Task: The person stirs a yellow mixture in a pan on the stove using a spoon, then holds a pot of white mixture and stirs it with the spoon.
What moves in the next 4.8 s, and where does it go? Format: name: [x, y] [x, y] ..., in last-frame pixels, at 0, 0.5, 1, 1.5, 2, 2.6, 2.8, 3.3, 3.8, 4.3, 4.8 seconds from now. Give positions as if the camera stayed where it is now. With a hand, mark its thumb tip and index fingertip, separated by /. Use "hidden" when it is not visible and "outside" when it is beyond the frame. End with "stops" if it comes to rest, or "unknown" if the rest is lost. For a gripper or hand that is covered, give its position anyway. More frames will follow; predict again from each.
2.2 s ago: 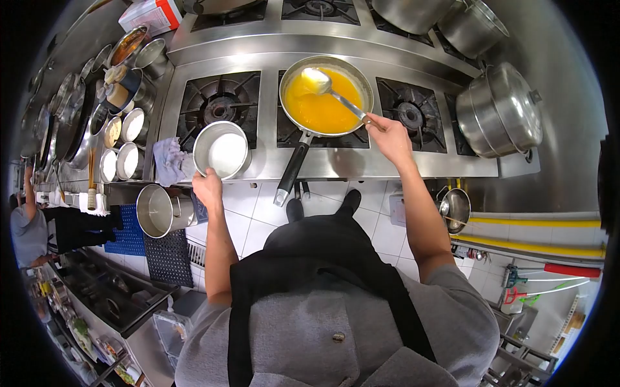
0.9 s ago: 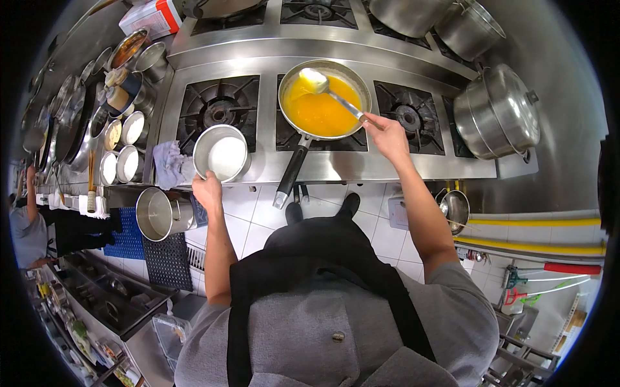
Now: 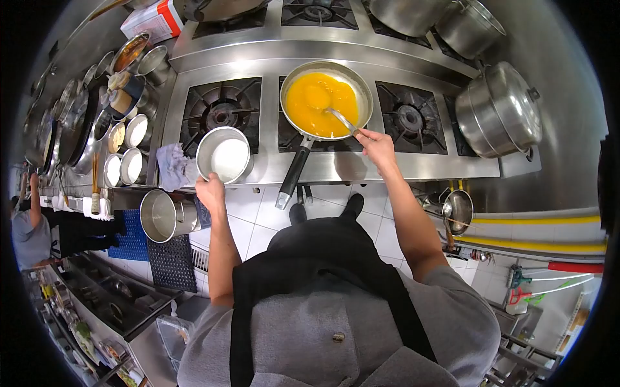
long metal spoon with wooden handle: [339, 116] [354, 97] [370, 118] [329, 122] [365, 99] [339, 113] [327, 115] [333, 136] [360, 111] [372, 121] [334, 128]
right hand: [358, 135]/[360, 130] [378, 125]/[380, 117] [388, 142]/[390, 131] [352, 143]/[353, 137] [388, 129]/[391, 118] [358, 131]/[359, 125] [348, 134]/[349, 129] [361, 159]/[358, 147] [383, 134]/[382, 123] [392, 149]/[391, 138] [353, 147]/[354, 140]

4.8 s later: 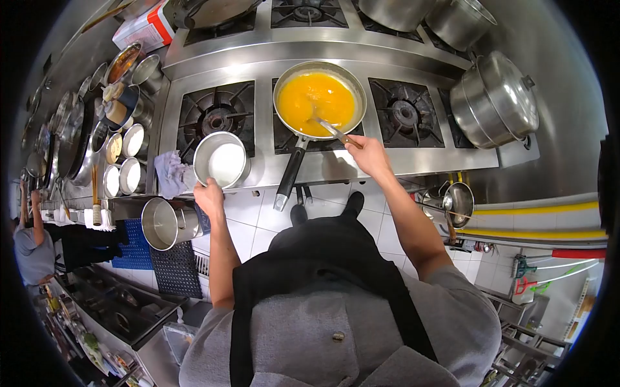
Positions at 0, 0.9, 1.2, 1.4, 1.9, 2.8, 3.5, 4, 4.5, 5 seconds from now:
long metal spoon with wooden handle: [328, 127] [364, 96] [354, 107] [334, 110] [332, 103] [353, 112] [353, 116] [351, 117] [356, 107] [353, 113]
right hand: [348, 145]/[349, 138] [387, 125]/[389, 112] [370, 127]/[372, 116] [353, 127]/[353, 121] [353, 124]/[356, 116] [367, 156]/[374, 146] [363, 163]/[370, 152] [365, 163]/[370, 151] [373, 157]/[378, 142] [370, 158]/[372, 148]

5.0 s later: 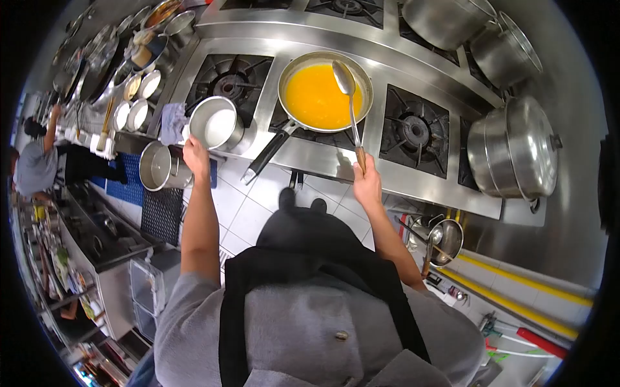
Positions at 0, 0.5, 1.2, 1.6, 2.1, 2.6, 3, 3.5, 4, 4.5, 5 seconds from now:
long metal spoon with wooden handle: [352, 112] [237, 122] [216, 138] [219, 131] [214, 127] [219, 139] [210, 123] [217, 128] [209, 127] [222, 139] [220, 125]
left hand: [191, 133]/[195, 140] [194, 133]/[199, 142] [189, 134]/[192, 133] [188, 132]/[192, 135] [188, 134]/[192, 138] [191, 136]/[194, 140] [190, 133]/[194, 137] [192, 132]/[194, 136] [191, 132]/[193, 137] [193, 134]/[194, 133] [191, 132]/[189, 129]
right hand: [355, 163]/[361, 154] [287, 152]/[280, 137] [236, 142]/[233, 140] [243, 148]/[235, 132] [242, 142]/[232, 129] [237, 142]/[238, 139] [246, 139]/[228, 127] [244, 143]/[237, 130] [241, 144]/[235, 134] [242, 148]/[243, 142] [252, 147]/[241, 129]

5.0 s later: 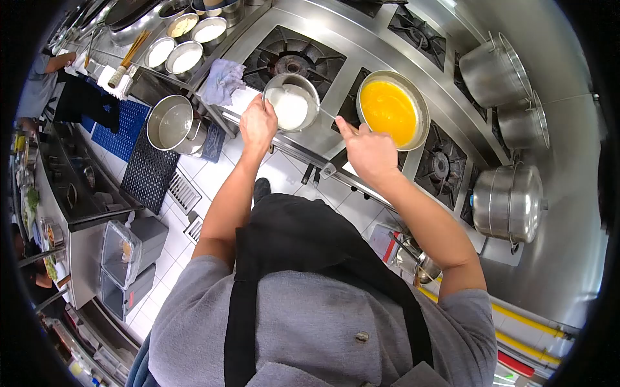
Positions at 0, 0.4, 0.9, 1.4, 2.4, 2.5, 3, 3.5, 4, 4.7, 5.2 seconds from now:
long metal spoon with wooden handle: [323, 110] [306, 127] [322, 115] [322, 111] [303, 132] [303, 125] [312, 125] [303, 123] [316, 114] [310, 116] [295, 131]
small steel pot of white mixture: [291, 103] [291, 104] [289, 108] [296, 115] [283, 115] [283, 116] [280, 113] stops
left hand: [267, 102]/[260, 97] [267, 107]/[264, 105] [263, 105]/[261, 108] [268, 105]/[265, 113] [258, 110]/[256, 122] [255, 111]/[255, 123] [254, 110]/[253, 114] [251, 112]/[251, 117] [252, 109]/[252, 117] [250, 111]/[251, 120] [252, 110]/[251, 111]
right hand: [354, 146]/[344, 123] [326, 143]/[321, 138] [349, 137]/[341, 124] [353, 121]/[344, 113] [329, 140]/[324, 137] [334, 140]/[327, 129] [338, 138]/[333, 129] [330, 136]/[327, 129] [359, 135]/[342, 120] [356, 139]/[340, 122] [325, 141]/[325, 140]

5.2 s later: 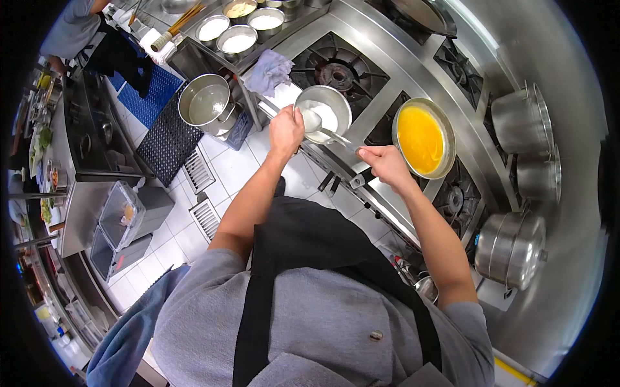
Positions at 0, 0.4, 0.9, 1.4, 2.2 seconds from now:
long metal spoon with wooden handle: [335, 136] [357, 123] [350, 129] [372, 122] [370, 103]
left hand: [298, 107]/[295, 108] [295, 106]/[293, 111] [300, 107]/[297, 108] [302, 102]/[298, 105] [317, 94]/[318, 89]
right hand: [362, 153]/[361, 152] [387, 149]/[384, 136] [376, 146]/[375, 143] [395, 144]/[394, 133] [399, 101]/[396, 99]

